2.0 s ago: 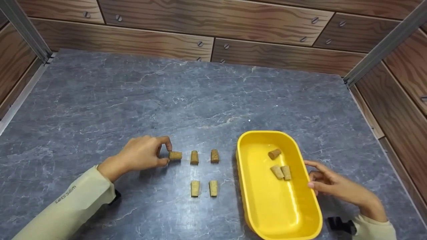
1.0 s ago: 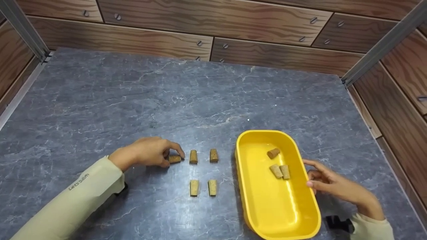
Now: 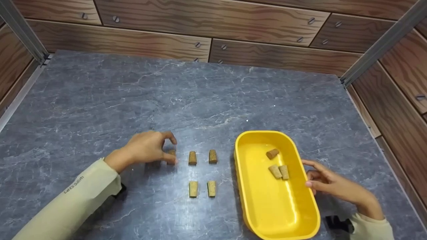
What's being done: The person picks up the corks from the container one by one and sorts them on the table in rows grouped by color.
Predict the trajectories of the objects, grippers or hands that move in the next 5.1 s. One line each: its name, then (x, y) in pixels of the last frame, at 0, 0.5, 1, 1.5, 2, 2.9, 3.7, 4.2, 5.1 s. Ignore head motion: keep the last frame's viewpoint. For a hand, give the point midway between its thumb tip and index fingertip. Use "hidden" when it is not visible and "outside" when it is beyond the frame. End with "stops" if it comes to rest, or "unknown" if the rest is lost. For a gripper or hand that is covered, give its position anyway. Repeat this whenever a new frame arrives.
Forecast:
light tan cork: (275, 171) (275, 171) (275, 171) (275, 171) (277, 170) (279, 168) (245, 153) (196, 159) (169, 188)
left hand: (185, 155) (222, 142) (260, 152) (280, 166) (283, 175) (282, 173) (252, 159) (206, 164) (179, 191)

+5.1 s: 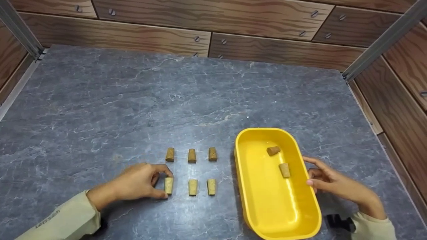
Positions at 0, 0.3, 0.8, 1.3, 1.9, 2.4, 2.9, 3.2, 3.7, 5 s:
light tan cork: (285, 170) (285, 170) (285, 170) (285, 170) (285, 170) (285, 170) (286, 169) (286, 170) (285, 170) (275, 151)
left hand: (178, 190) (177, 192) (188, 173) (246, 150) (290, 154) (299, 161) (296, 171) (293, 174) (291, 174) (281, 156)

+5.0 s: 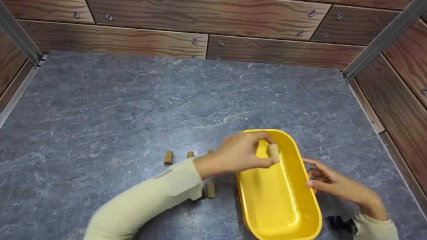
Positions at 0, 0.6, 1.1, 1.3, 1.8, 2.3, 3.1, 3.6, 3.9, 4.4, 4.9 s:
light tan cork: (274, 153) (217, 154) (163, 170) (152, 176) (143, 191) stops
left hand: (279, 157) (224, 158) (173, 174) (162, 181) (154, 192) (155, 190) (196, 144) (242, 142) (264, 144) (282, 146) (289, 155)

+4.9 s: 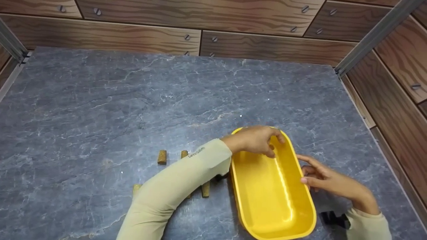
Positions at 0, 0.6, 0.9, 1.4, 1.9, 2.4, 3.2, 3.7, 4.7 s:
dark brown cork: (271, 147) (270, 148) (269, 148) (269, 149) (284, 154) (289, 155) (223, 124) (157, 136) (138, 158)
left hand: (283, 152) (278, 155) (276, 152) (278, 151) (289, 159) (293, 160) (231, 132) (167, 141) (150, 161)

